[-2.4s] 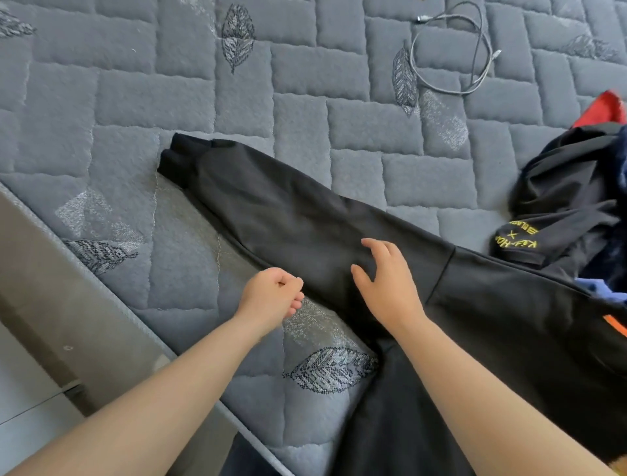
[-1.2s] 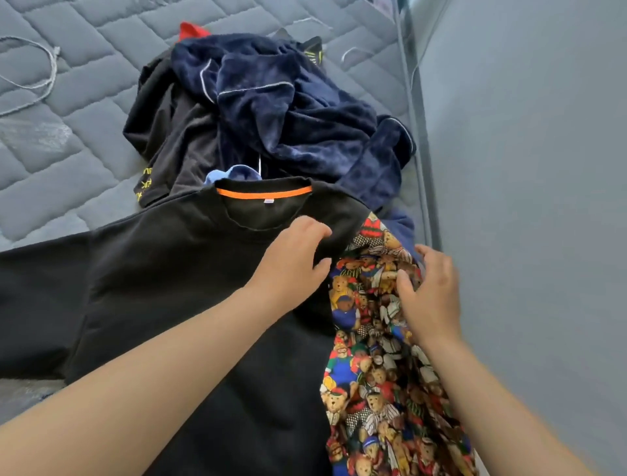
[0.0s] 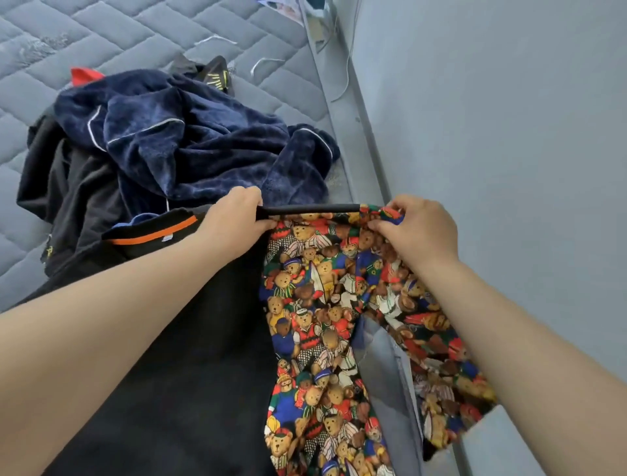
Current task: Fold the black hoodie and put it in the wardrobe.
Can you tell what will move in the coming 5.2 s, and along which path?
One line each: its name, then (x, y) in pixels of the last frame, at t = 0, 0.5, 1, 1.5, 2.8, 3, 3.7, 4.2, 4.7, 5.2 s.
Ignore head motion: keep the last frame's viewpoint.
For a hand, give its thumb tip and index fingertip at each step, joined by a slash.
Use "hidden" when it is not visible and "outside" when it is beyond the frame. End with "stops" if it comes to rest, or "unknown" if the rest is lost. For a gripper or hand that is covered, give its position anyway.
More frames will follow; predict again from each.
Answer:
black sweatshirt with teddy bear print: (216, 353) (225, 357) (206, 411) (231, 410) (269, 382) (276, 380) (286, 373) (221, 396) (226, 416) (245, 403)
left hand: (274, 219)/(258, 207) (281, 243)/(273, 204) (346, 349)/(350, 305) (330, 344)/(329, 291) (353, 319)/(356, 287) (353, 320)/(357, 287) (351, 295)/(350, 278) (267, 294)/(274, 295) (319, 313)/(322, 298) (330, 314)/(315, 311)
right hand: (369, 219)/(385, 219) (377, 289)/(397, 263) (358, 414)/(361, 411) (402, 466)/(407, 461) (425, 283)/(406, 284) (449, 272)/(435, 269) (473, 263)/(470, 255) (310, 376)/(320, 384) (379, 355)/(374, 367) (390, 363)/(390, 363)

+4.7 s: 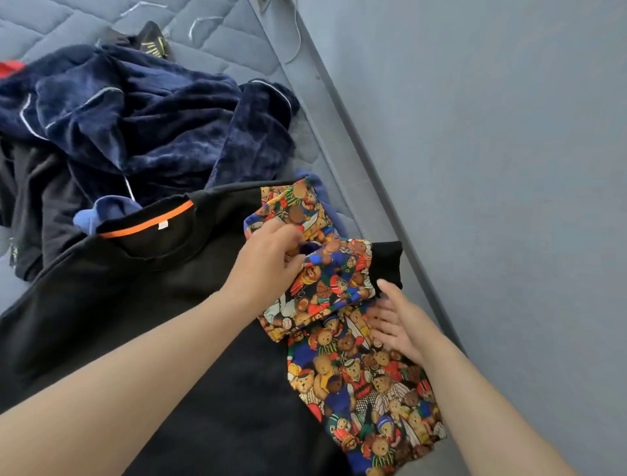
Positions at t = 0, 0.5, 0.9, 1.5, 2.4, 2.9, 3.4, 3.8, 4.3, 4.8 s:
black sweatshirt with teddy bear print: (225, 363) (244, 350) (223, 353) (145, 420) (157, 388) (138, 393) (56, 443) outside outside outside
left hand: (301, 253)/(301, 238) (316, 258)/(301, 259) (248, 244)/(250, 245) (116, 318)/(129, 340) (83, 315)/(77, 317) (68, 333)/(49, 320) outside outside outside outside
right hand: (370, 285)/(369, 301) (382, 292)/(382, 292) (349, 290)/(346, 276) (185, 358)/(173, 351) (165, 334)/(169, 300) (150, 333)/(156, 299) (10, 396)/(8, 379) outside outside outside

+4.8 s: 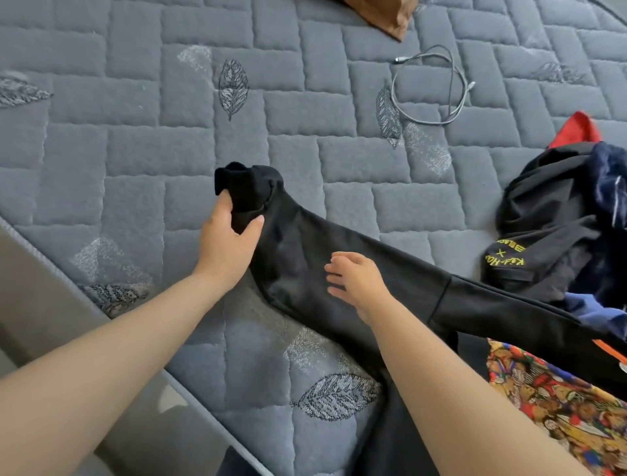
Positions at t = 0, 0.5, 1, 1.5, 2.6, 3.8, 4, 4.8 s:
black sweatshirt with teddy bear print: (500, 402) outside outside outside outside outside outside outside
left hand: (261, 213)/(249, 187) (389, 321)/(418, 305) (487, 424)/(521, 396) outside (544, 445)/(540, 410) (570, 351)/(573, 344) outside outside
right hand: (333, 259)/(330, 256) (426, 266)/(425, 278) (585, 398)/(566, 382) outside outside outside outside outside

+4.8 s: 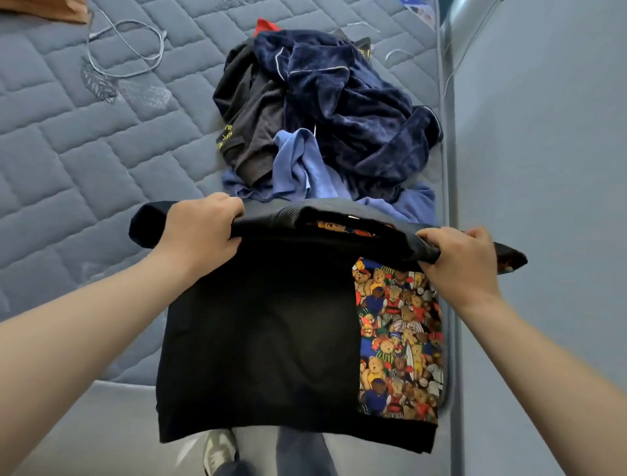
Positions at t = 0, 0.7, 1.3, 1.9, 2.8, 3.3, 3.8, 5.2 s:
black sweatshirt with teddy bear print: (309, 309) (306, 330) (307, 329) (307, 329) (309, 334) (319, 339) (313, 337) (361, 342)
left hand: (233, 232)/(231, 220) (232, 396)/(237, 393) (271, 404)/(270, 360) (195, 334)/(172, 316) (217, 317)/(212, 300) (235, 324)/(231, 309) (193, 391)/(190, 375) (363, 351)/(371, 347)
right hand: (424, 251)/(420, 246) (392, 403)/(388, 394) (318, 404)/(326, 357) (272, 316)/(287, 286) (303, 318)/(315, 304) (341, 377)/(339, 360) (288, 402)/(297, 379) (443, 359)/(439, 346)

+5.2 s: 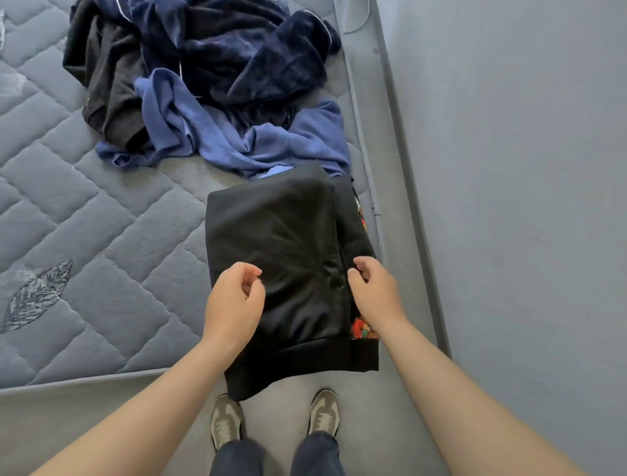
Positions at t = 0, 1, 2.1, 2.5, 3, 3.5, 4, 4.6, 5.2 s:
black sweatshirt with teddy bear print: (289, 280) (313, 285) (300, 242) outside hidden hidden hidden hidden hidden
left hand: (255, 280)/(262, 273) (248, 262)/(232, 266) (200, 175)/(205, 199) unknown
right hand: (352, 268)/(353, 257) (371, 245)/(367, 275) (370, 172)/(373, 185) unknown

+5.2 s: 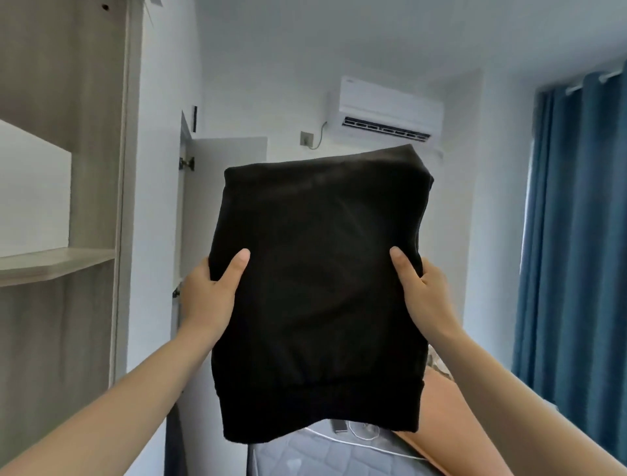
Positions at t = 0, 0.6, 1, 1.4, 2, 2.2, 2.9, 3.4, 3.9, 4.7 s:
black sweatshirt with teddy bear print: (320, 294) (287, 284) (263, 288) (245, 282) (217, 267) (210, 264) (169, 249) (141, 249) (115, 256) (127, 254)
left hand: (241, 249)/(235, 252) (232, 259)/(223, 264) (216, 271)/(208, 279) (203, 274)/(195, 284) (195, 264)/(165, 260) (191, 264)/(160, 258) (163, 250)/(148, 235) (131, 239)/(116, 223) (114, 238)/(94, 224) (138, 242)/(127, 236)
right hand: (395, 247)/(383, 265) (331, 250)/(330, 263) (296, 260)/(299, 269) (270, 250)/(273, 257) (237, 239)/(240, 246) (229, 240)/(231, 246) (184, 225)/(184, 230) (149, 222)/(152, 230) (118, 226)/(119, 225) (136, 241)/(132, 237)

